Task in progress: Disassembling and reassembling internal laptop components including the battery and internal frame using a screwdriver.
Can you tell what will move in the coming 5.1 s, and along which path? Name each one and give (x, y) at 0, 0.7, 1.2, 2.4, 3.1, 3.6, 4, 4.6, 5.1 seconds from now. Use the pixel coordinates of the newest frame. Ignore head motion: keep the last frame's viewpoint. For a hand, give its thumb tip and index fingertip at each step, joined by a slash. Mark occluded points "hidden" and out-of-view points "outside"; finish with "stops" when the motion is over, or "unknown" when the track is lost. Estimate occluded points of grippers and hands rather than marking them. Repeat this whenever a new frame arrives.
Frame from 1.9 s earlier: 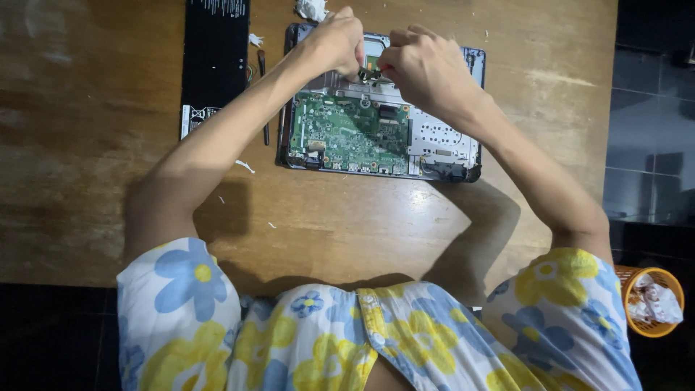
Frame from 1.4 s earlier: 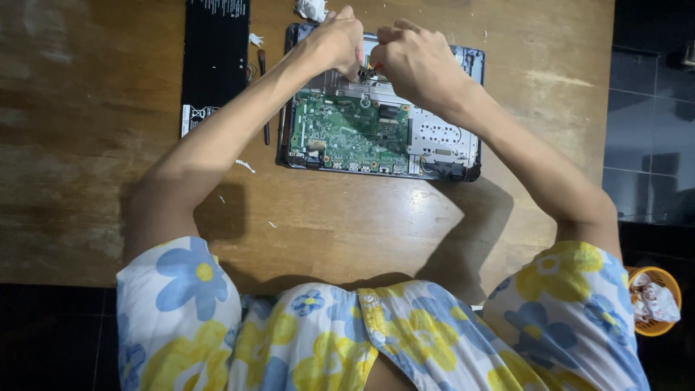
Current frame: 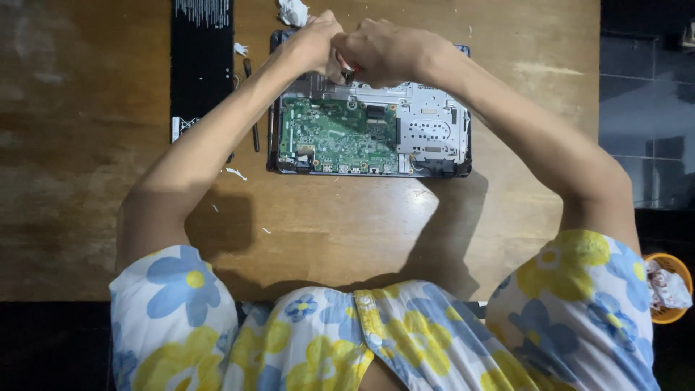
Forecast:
red-handled screwdriver: (354, 67) (353, 65) (355, 64) (351, 66) (354, 66) (353, 65) (355, 63) (352, 62) (433, 41)
left hand: (340, 83)/(341, 65) (343, 68)/(341, 55) (341, 85)/(340, 69) (340, 68)/(339, 47) (337, 89)/(338, 67) (337, 90)/(340, 73) (336, 87)/(339, 69) (336, 88)/(337, 72) (333, 97)/(346, 85)
right hand: (363, 67)/(348, 60) (364, 59)/(338, 57) (365, 52)/(344, 58) (362, 71)/(346, 64) (349, 57)/(348, 69) (358, 57)/(347, 69) (355, 57)/(355, 60) (348, 56)/(354, 59) (453, 36)/(430, 49)

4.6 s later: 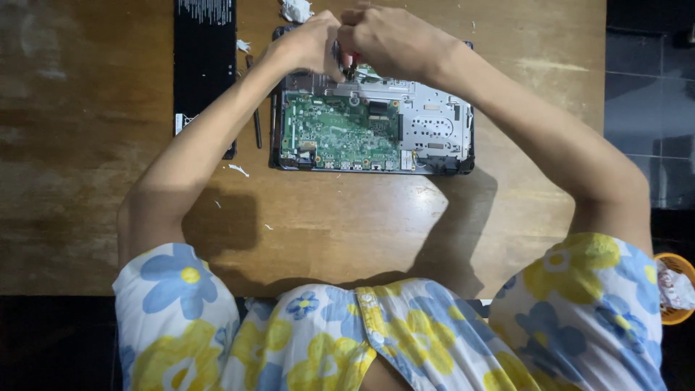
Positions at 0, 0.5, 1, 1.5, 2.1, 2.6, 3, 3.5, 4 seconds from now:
red-handled screwdriver: (356, 59) (438, 38) (432, 32) (413, 61) (410, 64) (408, 61) (408, 29) (394, 35) (388, 46)
left hand: (339, 85)/(341, 69) (337, 94)/(350, 82) (377, 93)/(381, 58) (391, 114)/(387, 66) (391, 113)/(385, 70) (391, 112)/(383, 67) (349, 47)/(360, 24) (342, 42)/(356, 35) (339, 52)/(356, 39)
right hand: (351, 53)/(358, 56) (457, 32)/(435, 45) (432, 42)/(433, 46) (398, 80)/(397, 43) (396, 88)/(391, 40) (398, 78)/(386, 44) (400, 45)/(399, 41) (389, 38)/(388, 36) (388, 46)/(391, 53)

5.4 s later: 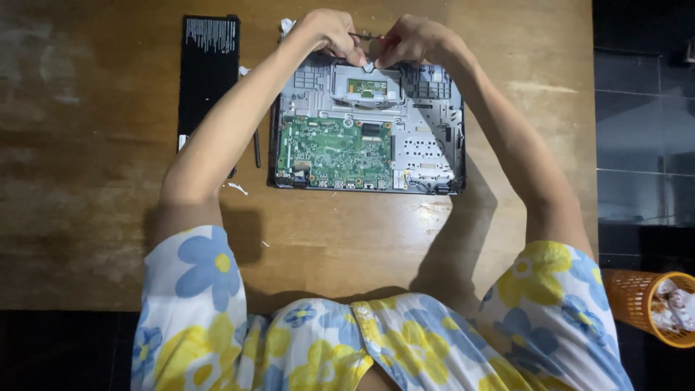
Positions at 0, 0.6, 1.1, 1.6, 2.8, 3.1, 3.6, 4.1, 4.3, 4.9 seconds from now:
red-handled screwdriver: (379, 38) (404, 37) (390, 93) (388, 99) (430, 59) (454, 50) (458, 44) (395, 89) (303, 98) (274, 98)
thin black brush: (256, 141) (256, 141) (256, 141) (256, 141) (256, 141) (256, 141) (256, 141) (256, 141) (221, 113) (249, 91)
left hand: (362, 67)/(352, 57) (358, 68)/(358, 62) (348, 72)/(360, 57) (341, 97)/(347, 99) (357, 113)/(368, 69) (382, 126)/(394, 84) (383, 127)/(393, 80) (273, 106)/(248, 116) (273, 109)/(252, 112) (250, 130)/(236, 120)
right hand: (378, 67)/(380, 56) (392, 57)/(393, 60) (381, 117)/(380, 94) (390, 105)/(380, 103) (416, 65)/(401, 55) (450, 55)/(442, 55) (453, 50)/(443, 51) (400, 105)/(392, 56) (328, 116)/(303, 71) (240, 97)/(243, 59)

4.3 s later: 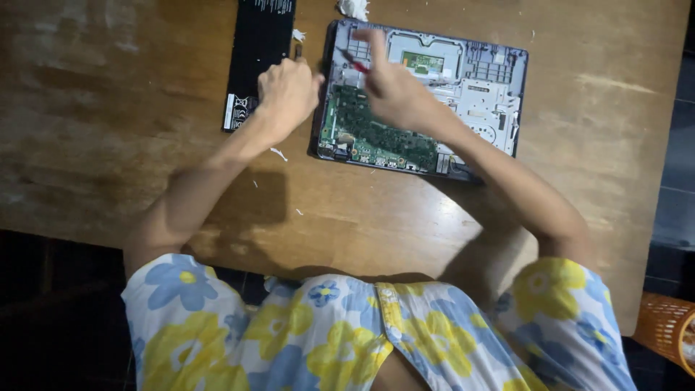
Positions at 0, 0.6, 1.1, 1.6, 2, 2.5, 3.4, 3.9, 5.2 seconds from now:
red-handled screwdriver: (357, 65) (326, 63) (303, 61) stops
thin black brush: (299, 54) (319, 38) (347, 94) (379, 35) (359, 8) outside outside (360, 8) outside
left hand: (320, 77)/(298, 79) (294, 97)/(282, 85) (322, 88)/(330, 92) (367, 144)/(375, 129) (383, 168)/(389, 134) stops
right hand: (380, 87)/(361, 36) (289, 61)/(296, 21) (340, 116)/(312, 116) (378, 33)/(370, 45) (360, 24)/(355, 38) (356, 4)/(350, 21) (369, 8)/(366, 29) (359, 18)/(362, 40) outside/(391, 12)

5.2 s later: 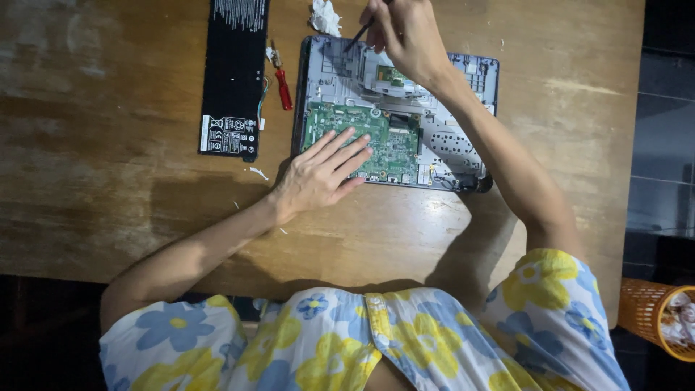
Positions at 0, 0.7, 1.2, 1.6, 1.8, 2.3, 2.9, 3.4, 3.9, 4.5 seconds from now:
thin black brush: (365, 27) (359, 23) (368, 16) (383, 28) (394, 25) (455, 37) (461, 63) (510, 48) (507, 63) (474, 103)
right hand: (375, 5)/(366, 27) (363, 14)/(352, 30) outside/(369, 12) (394, 0)/(386, 15) (411, 8)/(400, 14) (471, 15)/(459, 30) (479, 23)/(461, 54) (506, 43)/(492, 62) (527, 40)/(508, 68) (483, 92)/(467, 105)

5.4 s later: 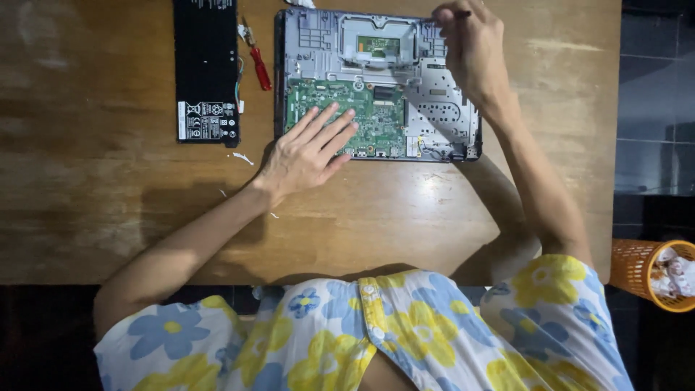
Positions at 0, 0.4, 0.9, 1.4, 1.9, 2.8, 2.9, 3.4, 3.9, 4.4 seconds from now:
thin black brush: (454, 18) (444, 30) (390, 14) (354, 8) (358, 9) (338, 29) (340, 45) (353, 46) (412, 47) (443, 55)
right hand: (446, 9)/(433, 24) (451, 3)/(437, 26) (385, 3)/(375, 24) (358, 2)/(355, 23) (361, 1)/(358, 22) (333, 26)/(332, 40) (336, 30)/(339, 48) (349, 48)/(358, 55) (403, 39)/(421, 59) (448, 40)/(442, 58)

